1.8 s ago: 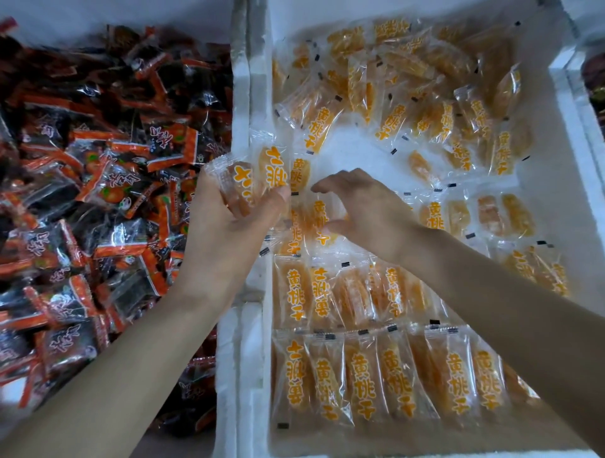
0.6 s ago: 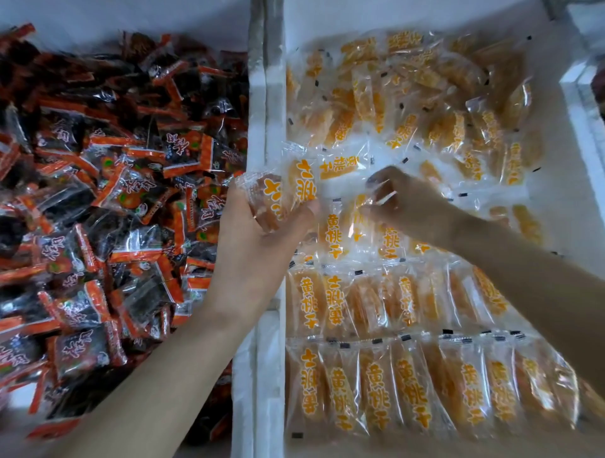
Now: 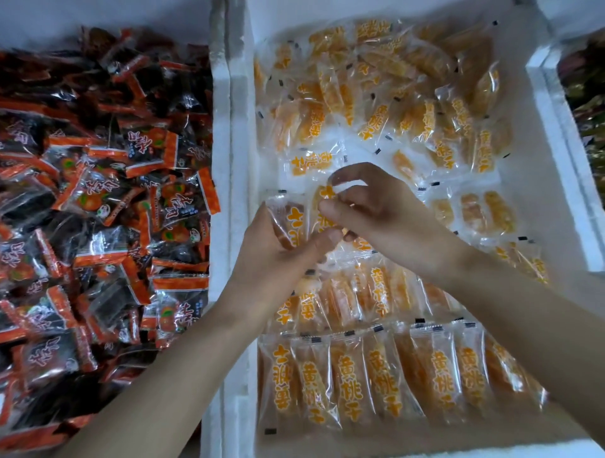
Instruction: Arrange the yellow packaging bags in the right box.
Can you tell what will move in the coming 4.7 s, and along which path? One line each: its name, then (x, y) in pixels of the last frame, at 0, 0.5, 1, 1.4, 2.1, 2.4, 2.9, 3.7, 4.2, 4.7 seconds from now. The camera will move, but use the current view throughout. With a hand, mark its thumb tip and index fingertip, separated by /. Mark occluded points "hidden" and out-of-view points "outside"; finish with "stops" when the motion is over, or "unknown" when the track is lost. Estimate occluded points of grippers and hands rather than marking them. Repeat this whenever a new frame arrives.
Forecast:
yellow dried peach packet: (326, 208) (359, 224) (372, 198) (357, 227) stops
yellow dried peach packet: (291, 222) (310, 226) (317, 235) (326, 229) (335, 229) stops
yellow dried peach packet: (312, 162) (312, 162) (312, 162) (312, 162) (312, 162) (312, 162) (312, 162) (323, 120) (272, 159) (226, 172)
yellow dried peach packet: (406, 166) (406, 166) (406, 166) (406, 166) (406, 166) (406, 166) (406, 166) (400, 114) (291, 163) (251, 170)
left hand: (343, 230)/(318, 210) (333, 215)/(322, 218) (327, 232)/(308, 231) (331, 235)/(328, 225) (416, 286)/(408, 245) (405, 295)/(392, 253) (415, 245)/(408, 224) (332, 125)/(325, 119) (303, 154)/(282, 147) (264, 167)/(246, 156)
right hand: (321, 198)/(328, 185) (358, 231)/(368, 216) (372, 191)/(378, 173) (360, 204)/(356, 179) (454, 245)/(454, 242) (438, 246)/(424, 238) (441, 202)/(432, 188) (396, 134)/(415, 106) (336, 167)/(344, 127) (302, 124)/(294, 92)

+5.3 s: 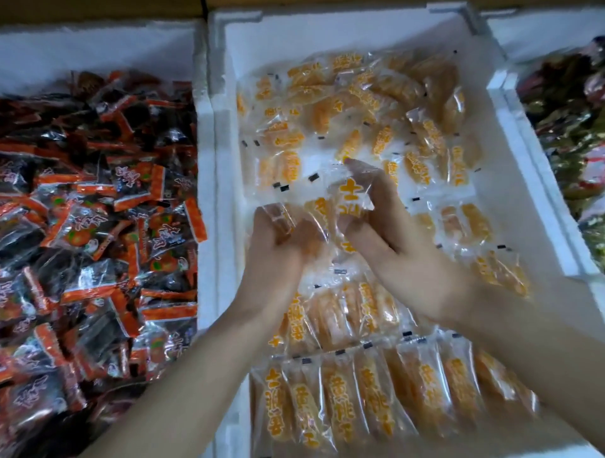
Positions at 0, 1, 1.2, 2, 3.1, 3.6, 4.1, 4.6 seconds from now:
yellow dried peach packet: (285, 223) (418, 285) (429, 293) (484, 337) (466, 325) (499, 364) (565, 367) (445, 394)
yellow dried peach packet: (320, 219) (416, 280) (424, 289) (476, 332) (496, 378) stops
yellow dried peach packet: (352, 206) (439, 305) (450, 315) (571, 339) (556, 360) (520, 365) (527, 381) (527, 381)
left hand: (317, 216)/(303, 213) (470, 292)/(426, 283) (483, 312)/(437, 291) (533, 363)/(495, 338) (495, 336)/(471, 331) (499, 353)/(490, 362) (512, 376)/(507, 353) (415, 440)/(409, 360)
right hand: (334, 213)/(334, 173) (483, 361)/(491, 342) (504, 370)/(508, 381) (590, 343)/outside (556, 374)/(571, 344) (536, 393)/(519, 356) (554, 321)/(583, 322) (450, 354)/(429, 327)

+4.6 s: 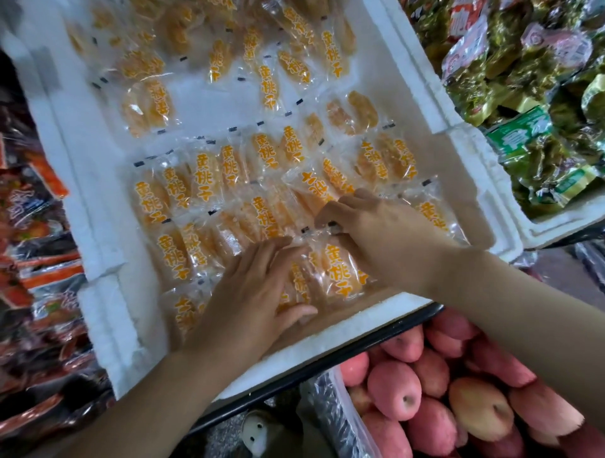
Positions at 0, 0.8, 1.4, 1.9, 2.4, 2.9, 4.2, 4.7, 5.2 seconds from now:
yellow dried peach packet: (268, 88) (268, 88) (252, 67) (237, 84) (213, 82) (240, 87) hidden hidden hidden
yellow dried peach packet: (294, 66) (294, 66) (283, 60) (249, 45) (243, 52) (243, 52) (243, 52) (243, 52) hidden
yellow dried peach packet: hidden hidden hidden hidden hidden hidden (264, 54) (264, 54) (248, 51)
left hand: (314, 313)/(304, 252) (264, 115)/(254, 90) (261, 55)/(253, 61) (219, 43)/(229, 62) (232, 80)/(221, 62) (245, 83)/(237, 70) (328, 97)/(315, 65) (296, 102)/(287, 74) (261, 70)/(249, 67)
right hand: (339, 236)/(315, 217) (309, 79)/(327, 22) (280, 57)/(277, 35) (247, 44)/(254, 43) (269, 45)/(245, 40) (307, 40)/(309, 7) (346, 79)/(358, 28) (342, 83)/(347, 47) (315, 50)/(309, 17)

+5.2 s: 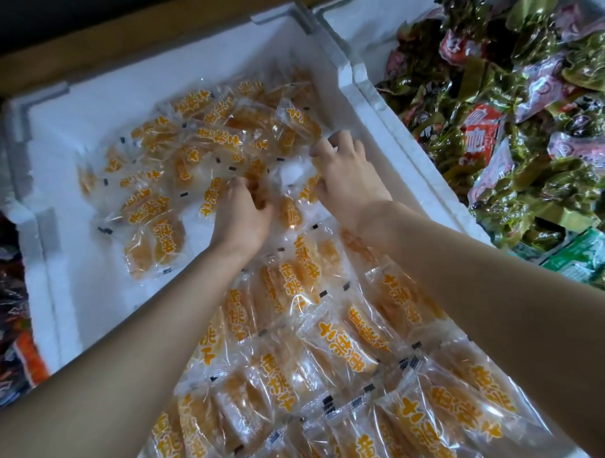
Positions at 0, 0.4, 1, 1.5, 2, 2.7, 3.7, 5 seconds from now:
yellow dried peach packet: (310, 189) (321, 191) (321, 191) (321, 191) (310, 182) (368, 222) stops
yellow dried peach packet: (290, 212) (290, 212) (290, 212) (290, 212) (289, 202) (340, 247) (334, 236) (334, 236)
yellow dried peach packet: (255, 187) (254, 190) (326, 229) (334, 247) (342, 243) hidden hidden hidden
yellow dried peach packet: (166, 237) (166, 237) (166, 237) (166, 237) (166, 237) (166, 237) (166, 237) (144, 241)
yellow dried peach packet: (140, 252) (140, 252) (140, 252) (140, 252) (140, 252) (140, 252) (140, 252) (122, 259)
left hand: (269, 195)/(257, 190) (255, 185)/(242, 169) (327, 235)/(311, 220) (305, 236)/(287, 211) (299, 211)/(292, 215) (321, 249)/(314, 215) (415, 328)/(384, 252) (186, 248)/(169, 209)
right hand: (325, 175)/(316, 144) (322, 248)/(326, 221) (326, 222)/(336, 196) (334, 202)/(327, 176) (300, 193)/(320, 191) (385, 248)/(372, 200) (439, 343)/(420, 288) (228, 224)/(211, 159)

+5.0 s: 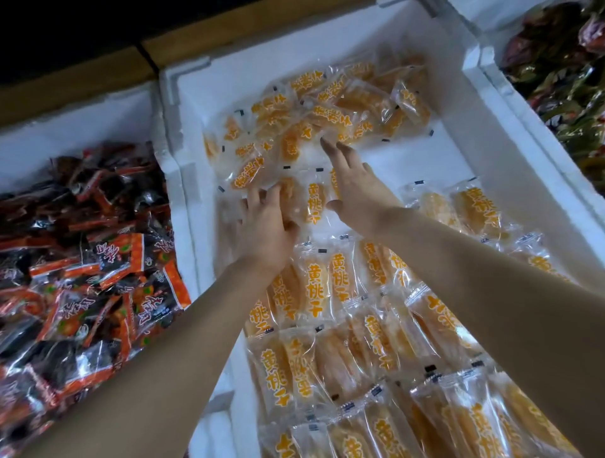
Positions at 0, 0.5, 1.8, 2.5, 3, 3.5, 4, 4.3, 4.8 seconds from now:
yellow dried peach packet: (255, 203) (260, 207) (175, 279) (223, 308) (297, 307) (288, 352) (347, 349) (343, 355) (336, 356)
yellow dried peach packet: (236, 217) (231, 210) (180, 305) (200, 333) (215, 347) (241, 350) (317, 361) (310, 364) (306, 369)
left hand: (289, 215)/(279, 177) (266, 215)/(245, 192) (191, 303)/(167, 259) (227, 332)/(225, 295) (233, 332)/(207, 285) (253, 346)/(236, 313) (320, 363)/(310, 298) (320, 381)/(302, 302) (305, 250)/(289, 219)
right hand: (331, 196)/(327, 134) (353, 155)/(369, 124) (262, 333)/(243, 292) (230, 314)/(221, 267) (276, 323)/(294, 278) (279, 341)/(275, 311) (347, 331)/(350, 303) (342, 349)/(324, 303) (344, 226)/(336, 194)

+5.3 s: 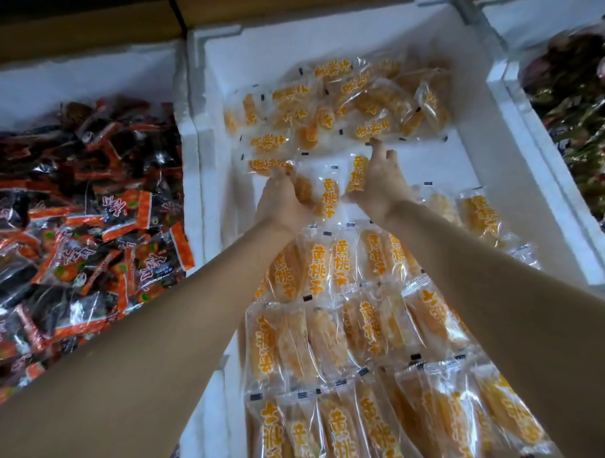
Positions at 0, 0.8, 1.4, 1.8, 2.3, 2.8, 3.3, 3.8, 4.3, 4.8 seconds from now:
yellow dried peach packet: (302, 189) (312, 221) (387, 302) (415, 284) (397, 307) (396, 312) (396, 312) (396, 312) hidden hidden
yellow dried peach packet: (329, 197) (329, 197) (329, 197) (329, 197) (329, 197) (329, 197) (334, 182) (434, 277) (438, 297) (441, 316)
yellow dried peach packet: (358, 174) (356, 314) (364, 341) (363, 333) (363, 325) (358, 326) (358, 326) (358, 326) hidden hidden
yellow dried peach packet: (269, 165) (269, 165) (269, 165) (269, 165) (269, 165) (269, 165) (274, 168) (364, 193) (455, 272) (478, 300)
left hand: (316, 203)/(292, 183) (326, 219)/(314, 229) (393, 299)/(379, 270) (398, 304)/(374, 259) (380, 339)/(376, 264) (318, 201)/(311, 168) (263, 181)/(255, 155) (396, 204)/(367, 181) (454, 304)/(455, 277) (469, 328)/(465, 251)
right hand: (346, 193)/(363, 145) (361, 332)/(356, 309) (399, 302)/(408, 265) (402, 286)/(425, 301) (392, 318)/(397, 277) (353, 192)/(363, 170) (331, 171)/(348, 149) (422, 266)/(444, 230) (462, 282)/(463, 273) (478, 286)/(476, 282)

